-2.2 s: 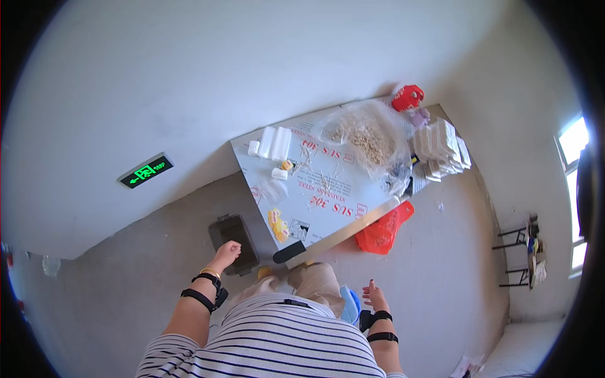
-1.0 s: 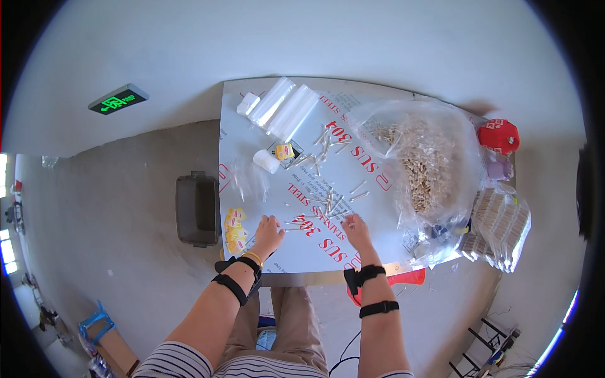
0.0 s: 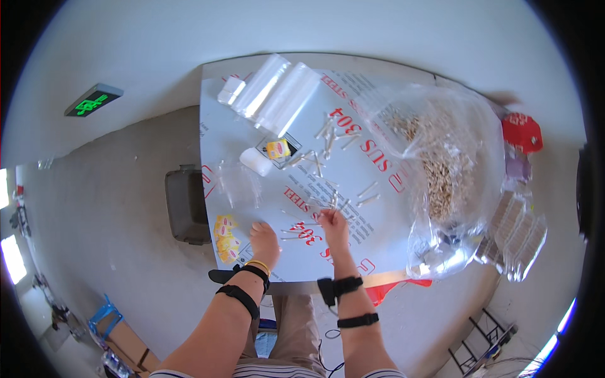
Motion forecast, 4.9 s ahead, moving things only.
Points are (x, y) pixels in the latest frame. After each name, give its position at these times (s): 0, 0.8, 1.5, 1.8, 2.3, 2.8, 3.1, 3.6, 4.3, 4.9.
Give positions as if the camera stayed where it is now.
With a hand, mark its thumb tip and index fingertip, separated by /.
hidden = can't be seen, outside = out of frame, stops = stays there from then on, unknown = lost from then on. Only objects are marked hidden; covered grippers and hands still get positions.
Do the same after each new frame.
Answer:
left hand: (277, 248)/(262, 230) (258, 241)/(246, 217) (271, 250)/(255, 229) (272, 250)/(257, 231) (273, 249)/(257, 230) (274, 250)/(257, 230) (275, 250)/(259, 230) (271, 249)/(256, 228) (262, 249)/(247, 226) (264, 249)/(249, 226)
right hand: (320, 216)/(320, 213) (390, 292)/(390, 290) (327, 131)/(327, 115) (312, 137)/(321, 125) (307, 196)/(312, 189) (313, 129)/(316, 125) (300, 172)/(298, 171) (335, 163)/(338, 160) (449, 170)/(464, 158) (431, 159)/(450, 139)

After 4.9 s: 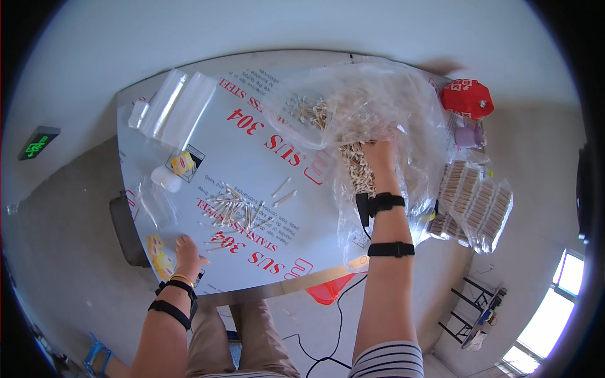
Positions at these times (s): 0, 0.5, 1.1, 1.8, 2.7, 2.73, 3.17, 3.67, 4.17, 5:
bunch of cotton swabs: hidden (407, 138) (283, 186) (258, 197) stops
thin black cable: hidden hidden hidden hidden (158, 327) (158, 327) (158, 327) (163, 317) (153, 343) (176, 325)
left hand: (206, 262)/(187, 241) (206, 259)/(188, 238) (213, 258)/(193, 238) (217, 273)/(207, 258) (199, 335)/(200, 333) (200, 333)/(201, 331) (196, 361)/(198, 359) (134, 326)/(140, 331) (113, 339)/(117, 339) (163, 308)/(173, 301)
right hand: (360, 142)/(379, 117) (400, 144)/(416, 132) (284, 204)/(298, 188) (298, 231)/(302, 220) (279, 331)/(275, 331) (276, 337)/(272, 336) (277, 375)/(277, 371) (316, 360)/(310, 362) (305, 344)/(302, 343) (323, 316)/(323, 310)

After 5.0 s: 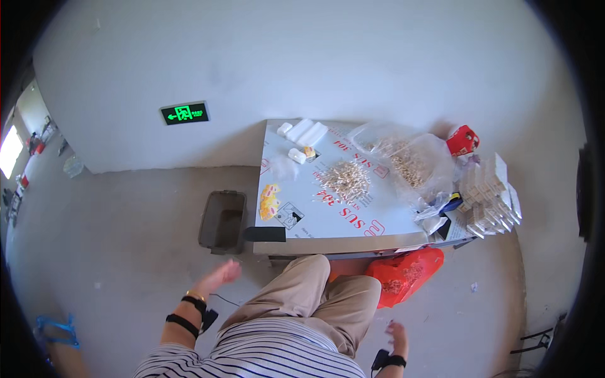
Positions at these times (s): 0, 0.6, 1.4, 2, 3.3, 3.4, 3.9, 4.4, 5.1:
single cotton swab: hidden hidden hidden hidden (339, 165) (336, 168) (321, 206) (316, 220) (311, 227)
left hand: (229, 266)/(238, 272) (314, 190)/(312, 188) (337, 174)/(339, 167) (328, 179)/(329, 176) (340, 161)/(339, 163) (337, 164)/(336, 166) (318, 202)/(317, 205) (309, 215)/(309, 215) (301, 228)/(301, 225)
right hand: (391, 324)/(389, 323) (403, 256)/(398, 251) (370, 218)/(362, 212) (368, 215)/(362, 211) (366, 216)/(360, 212) (366, 216)/(360, 211) (328, 212)/(331, 208) (358, 229)/(359, 228) (427, 274)/(428, 275)

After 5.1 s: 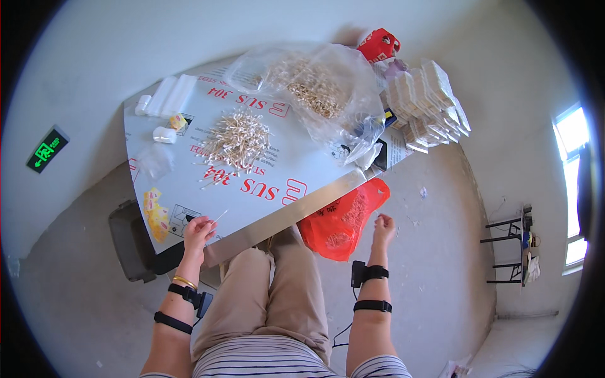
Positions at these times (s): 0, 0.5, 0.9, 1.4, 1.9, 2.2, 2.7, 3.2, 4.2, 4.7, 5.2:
red plastic bag: (340, 223) (345, 214) (350, 211) (348, 216) stops
single cotton swab: (218, 217) (212, 229) (221, 225) (242, 228) (233, 197) stops
thin black cable: hidden hidden hidden hidden (202, 314) (196, 351) (134, 366) (158, 363) hidden hidden (192, 318)
left hand: (209, 224)/(207, 219) (204, 233)/(203, 228) (210, 230)/(208, 226) (227, 231)/(227, 224) (195, 303)/(187, 293) (184, 356)/(185, 359) outside (107, 357)/(113, 359) (137, 365)/(133, 364) (136, 349)/(134, 343) (143, 325)/(145, 332)
right hand: (378, 216)/(378, 215) (309, 235)/(314, 222) (317, 227)/(323, 218) (255, 228)/(253, 224) (255, 200)/(255, 194) (301, 206)/(302, 195) (345, 332)/(343, 333) (324, 342)/(325, 341) (304, 370)/(306, 373) (402, 326)/(397, 325) (402, 282)/(396, 279)

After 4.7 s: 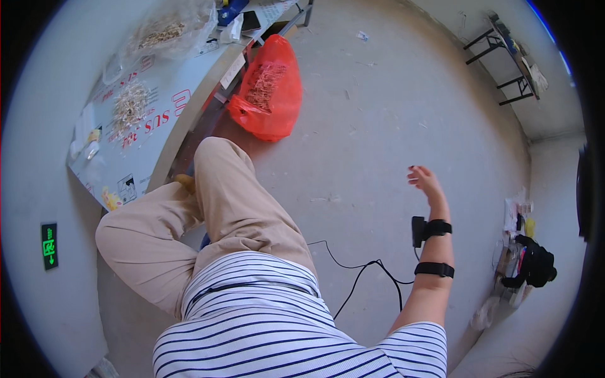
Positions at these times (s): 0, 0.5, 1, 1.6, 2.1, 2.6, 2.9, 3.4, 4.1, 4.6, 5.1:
small clear plastic bag: hidden hidden hidden hidden (103, 167) (82, 167) (68, 185) (69, 225) (77, 266) (89, 267) (93, 251)
left hand: (183, 333)/(181, 329) (171, 304)/(177, 311) (138, 276)/(141, 277) (117, 194)/(117, 193) (126, 168)/(116, 160) (102, 173)/(94, 167) (90, 201)/(80, 187) (78, 234)/(71, 218) (75, 256)/(72, 261) (95, 254)/(98, 259) (97, 253)/(84, 240)
right hand: (412, 167)/(407, 170) (347, 103)/(343, 107) (218, 80)/(219, 83) (182, 151)/(181, 143) (198, 162)/(181, 146) (159, 150)/(156, 144) (88, 172)/(92, 172) (81, 206)/(88, 206) (89, 234)/(94, 226) (99, 242)/(101, 236) (102, 224)/(105, 222)

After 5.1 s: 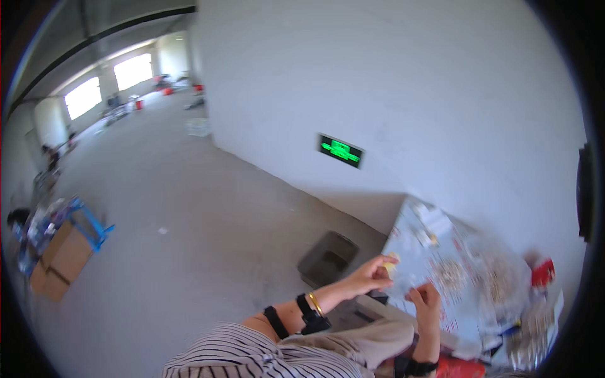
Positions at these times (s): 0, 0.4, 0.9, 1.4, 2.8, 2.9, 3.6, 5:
small clear plastic bag: (401, 286) (378, 275) (381, 284) (379, 285) (353, 284) stops
left hand: (392, 284)/(397, 264) (375, 272)/(373, 244) (378, 298)/(389, 270) (377, 297)/(384, 275) (344, 294)/(351, 281) (345, 295)/(352, 281) (391, 299)/(394, 289) (406, 294)/(410, 285)
right hand: (410, 291)/(412, 295) (397, 279)/(397, 281) (383, 289)/(384, 292) (384, 294)/(386, 296) (400, 315)/(396, 317) (400, 315)/(396, 317) (420, 318)/(418, 318) (429, 303)/(433, 297)

